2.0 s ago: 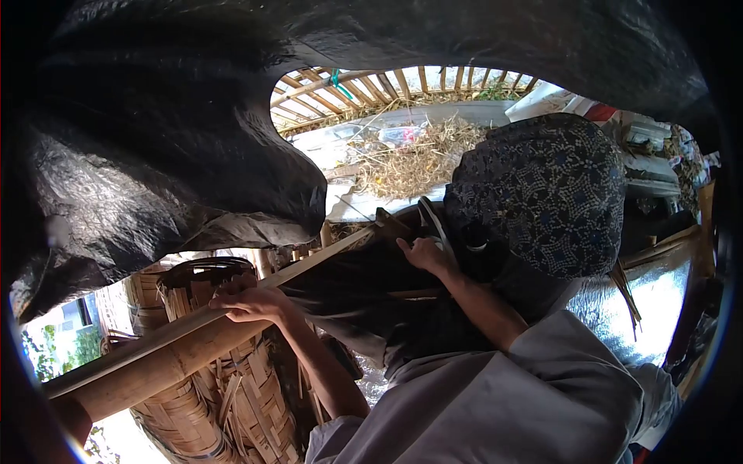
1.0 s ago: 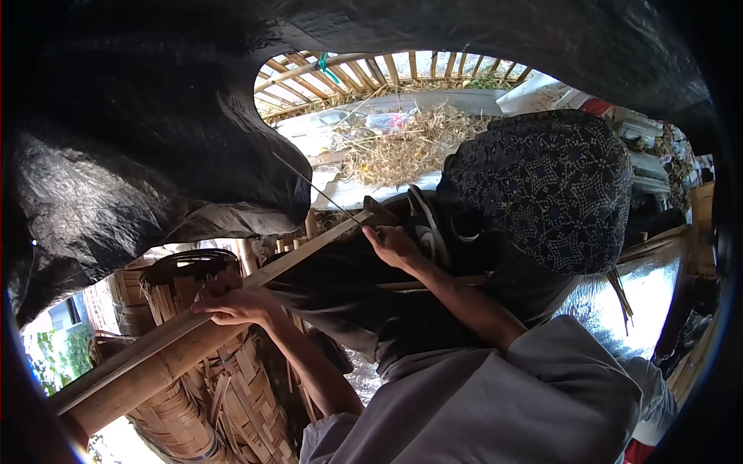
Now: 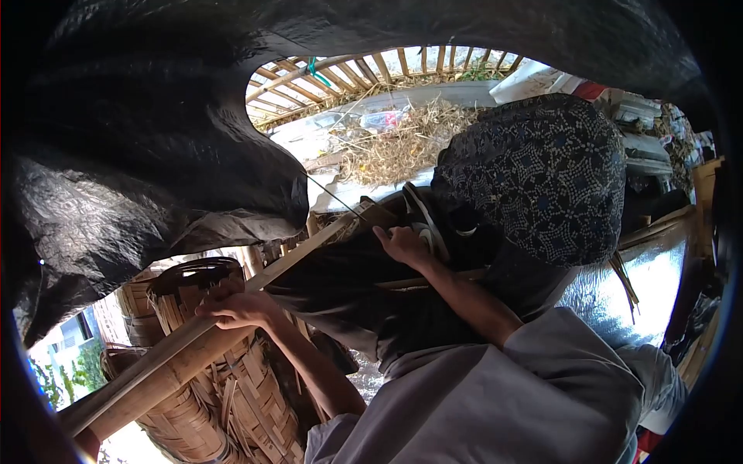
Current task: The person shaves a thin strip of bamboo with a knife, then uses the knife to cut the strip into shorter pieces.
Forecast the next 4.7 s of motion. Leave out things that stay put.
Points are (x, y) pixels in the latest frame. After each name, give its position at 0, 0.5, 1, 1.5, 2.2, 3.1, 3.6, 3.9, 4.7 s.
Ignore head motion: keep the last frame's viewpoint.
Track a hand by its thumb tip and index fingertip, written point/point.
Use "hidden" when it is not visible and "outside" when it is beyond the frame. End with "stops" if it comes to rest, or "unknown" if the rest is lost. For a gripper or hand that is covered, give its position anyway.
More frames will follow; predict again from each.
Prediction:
long bamboo strip: (260, 280) (260, 272) (255, 285) (256, 274) (259, 274) (252, 268) (253, 269) (257, 269) (208, 274)
long knife: (346, 206) (377, 205) (343, 203) (337, 204) (364, 213) (337, 201) (336, 197) (363, 204) (353, 196)
left hand: (195, 311)/(223, 301) (192, 300)/(219, 294) (184, 304)/(210, 301) (191, 293)/(214, 288) (193, 295)/(222, 292) (193, 282)/(228, 280) (197, 277)/(232, 277) (199, 276)/(232, 275) (208, 256)/(233, 261)
right hand: (378, 230)/(395, 240) (400, 225)/(414, 237) (373, 232)/(389, 244) (373, 233)/(376, 226) (388, 237)/(404, 246) (371, 232)/(386, 243) (368, 228)/(383, 240) (391, 231)/(408, 238) (380, 230)/(394, 243)

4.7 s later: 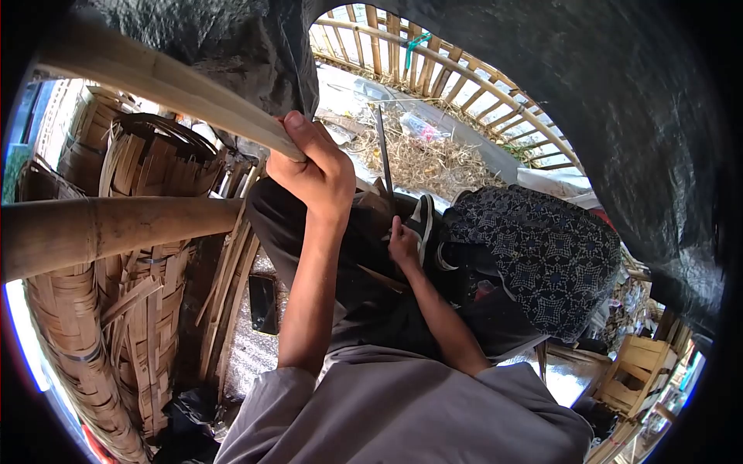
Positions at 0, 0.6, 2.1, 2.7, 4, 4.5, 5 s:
long bamboo strip: (269, 135) (270, 127) (231, 171) (234, 172) (227, 178) stops
long knife: (387, 172) (380, 193) (379, 185) (377, 184) (377, 181) (376, 182) (384, 178)
left hand: (295, 115)/(314, 144) (291, 115)/(311, 139) (240, 143)/(268, 164) (247, 144)/(273, 165) (237, 151)/(266, 172) (242, 149)/(269, 172) (244, 148)/(271, 167)

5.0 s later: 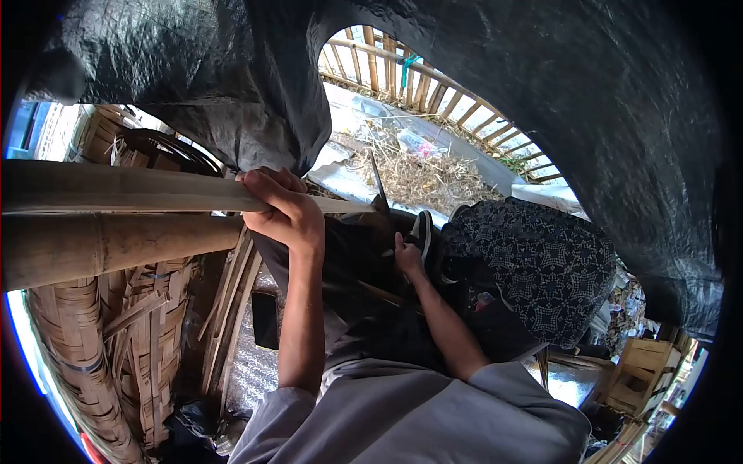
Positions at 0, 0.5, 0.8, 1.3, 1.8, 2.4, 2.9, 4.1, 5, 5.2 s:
long bamboo strip: (237, 196) (233, 202) (229, 204) (234, 204) (235, 200) (231, 208) (235, 209) (239, 211) (232, 213) (235, 216)
long knife: (383, 195) (376, 200) (376, 185) (379, 180) (376, 186) (373, 187) (376, 201) (372, 197) (381, 216) (375, 207)
left hand: (252, 170)/(278, 189) (243, 175)/(269, 196) (240, 179)/(268, 198) (246, 176)/(270, 194) (246, 174)/(269, 193) (237, 184)/(259, 201) (241, 186)/(262, 202) (244, 189)/(265, 204) (238, 192)/(258, 204) (240, 196)/(260, 209)
right hand: (396, 233)/(398, 250) (391, 237)/(395, 252) (389, 225)/(386, 243) (391, 219)/(388, 240) (392, 225)/(394, 243) (392, 227)/(395, 242) (394, 235)/(401, 249) (393, 233)/(400, 246) (390, 242)/(396, 251) (394, 240)/(402, 253)

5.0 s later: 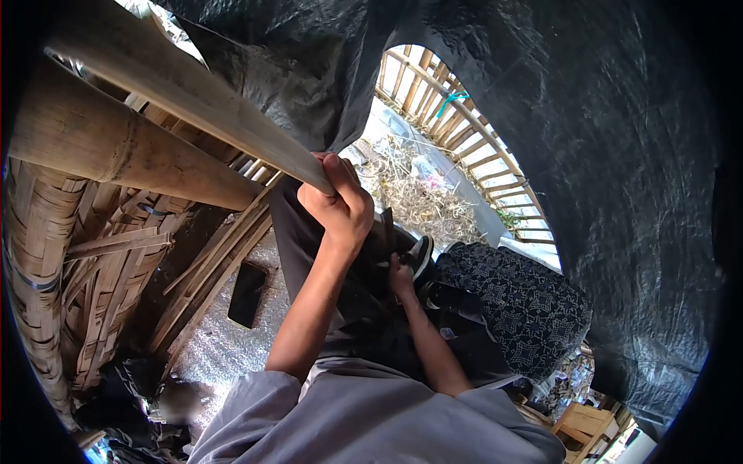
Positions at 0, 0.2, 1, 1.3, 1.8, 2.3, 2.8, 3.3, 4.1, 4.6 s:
long bamboo strip: (311, 172) (314, 175) (304, 180) (302, 173) (386, 208) (385, 212) (386, 214) (371, 216) (373, 219) (382, 220)
long knife: (389, 227) (387, 217) (398, 201) (388, 217) (399, 197) (400, 198) (392, 216) stops
left hand: (330, 154)/(340, 173) (332, 158)/(341, 179) (325, 157)/(341, 183) (323, 153)/(338, 178) (338, 160)/(346, 185) (334, 164)/(350, 189) (337, 166)/(348, 189) (317, 170)/(331, 194) (318, 177)/(332, 198) (330, 179)/(340, 204)
right hand: (392, 254)/(392, 265) (397, 254)/(398, 268) (404, 244)/(397, 258) (393, 259)/(392, 273) (400, 247)/(392, 252) (406, 242)/(395, 253) (396, 252)/(394, 264) (396, 255)/(396, 269) (399, 248)/(395, 260) (402, 249)/(399, 261)

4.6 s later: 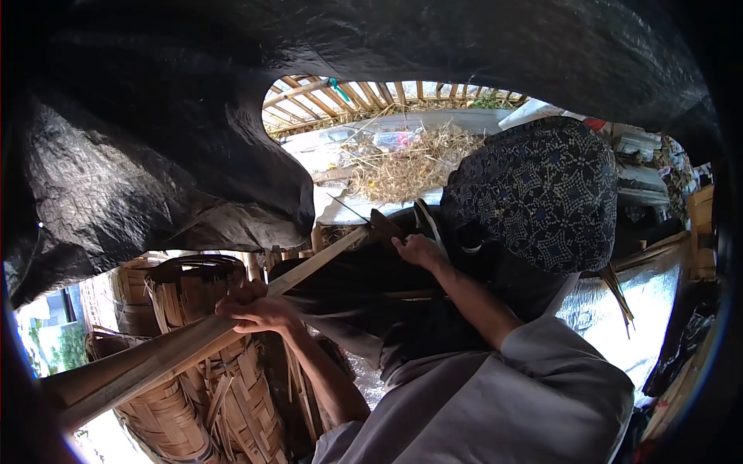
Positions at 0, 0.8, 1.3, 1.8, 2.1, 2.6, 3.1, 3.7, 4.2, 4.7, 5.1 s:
long knife: (367, 220) (363, 219) (373, 221) (368, 221) (363, 217) (372, 222) (350, 203) (366, 217) (376, 221) (344, 190) (368, 216)
left hand: (215, 309)/(243, 306) (217, 309)/(242, 305) (217, 310)/(245, 304) (215, 309)/(239, 298) (215, 305)/(237, 295) (216, 302)/(235, 294) (208, 298)/(236, 299) (212, 293)/(239, 295) (212, 290)/(236, 290) (216, 295)/(242, 301) (215, 298)/(242, 304)
right hand: (395, 238)/(409, 244) (389, 239)/(403, 246) (397, 245)/(409, 252) (394, 245)/(407, 251) (390, 241)/(403, 247) (398, 245)/(413, 253) (382, 239)/(376, 228) (393, 239)/(406, 246) (402, 242)/(412, 248) (376, 232)/(375, 221) (394, 236)/(406, 246)

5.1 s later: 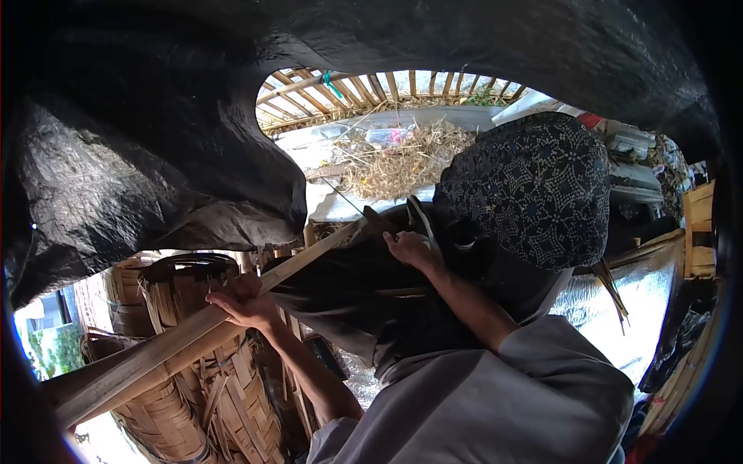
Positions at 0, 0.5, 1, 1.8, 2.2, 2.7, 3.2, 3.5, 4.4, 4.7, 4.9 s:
long bamboo strip: (269, 280) (273, 275) (274, 270) (277, 272) (272, 269) (263, 252) (274, 257) (277, 260) (279, 264) (279, 271) (277, 276)
long knife: (360, 212) (363, 193) (358, 207) (367, 217) (347, 201) (372, 187) (358, 195) (357, 192) (349, 199) (365, 220) (357, 213)
left hand: (206, 296)/(233, 302) (216, 318)/(258, 292) (205, 314)/(252, 293) (207, 311)/(251, 294) (198, 299)/(243, 285) (222, 255)/(222, 250) (233, 265)/(231, 263) (234, 266)/(239, 264) (226, 273)/(244, 281) (224, 283)/(243, 288) (222, 293)/(240, 296)
right hand: (386, 233)/(398, 242) (383, 224)/(397, 236) (386, 234)/(394, 240) (394, 239)/(403, 246) (374, 234)/(384, 234) (392, 220)/(401, 234) (383, 225)/(395, 240) (382, 225)/(395, 240) (376, 230)/(387, 237) (395, 238)/(404, 243) (388, 234)/(401, 243)

